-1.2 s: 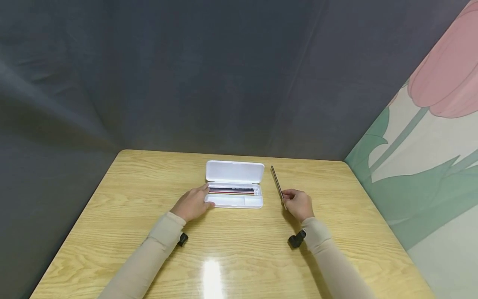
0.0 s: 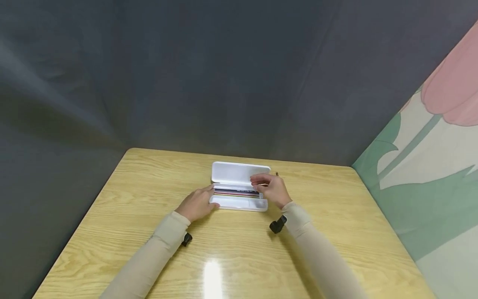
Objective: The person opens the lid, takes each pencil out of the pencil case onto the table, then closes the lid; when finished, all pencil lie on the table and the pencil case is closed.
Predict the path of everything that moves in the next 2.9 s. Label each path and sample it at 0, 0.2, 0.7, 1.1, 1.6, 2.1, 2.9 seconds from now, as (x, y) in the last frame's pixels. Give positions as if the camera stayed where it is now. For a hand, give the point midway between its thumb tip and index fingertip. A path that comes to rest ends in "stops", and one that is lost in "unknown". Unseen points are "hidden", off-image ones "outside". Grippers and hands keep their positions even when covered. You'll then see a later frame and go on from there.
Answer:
black pencil: hidden hidden hidden (234, 190) (234, 191) (235, 188) (288, 164)
right hand: (257, 184) (252, 188) (252, 191) (251, 192) (250, 194) (254, 190) (295, 171)

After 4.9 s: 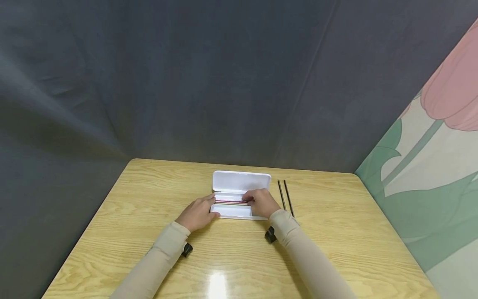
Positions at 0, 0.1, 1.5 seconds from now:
red pencil: (235, 202) (234, 202) (298, 180)
right hand: (251, 202) (251, 203) (304, 184)

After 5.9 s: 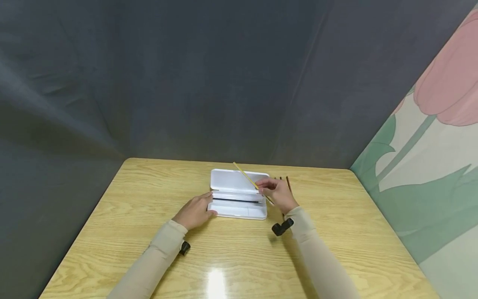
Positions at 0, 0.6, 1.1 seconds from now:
yellow pencil: (254, 184) (297, 183) (298, 196)
right hand: (263, 187) (306, 187) (306, 199)

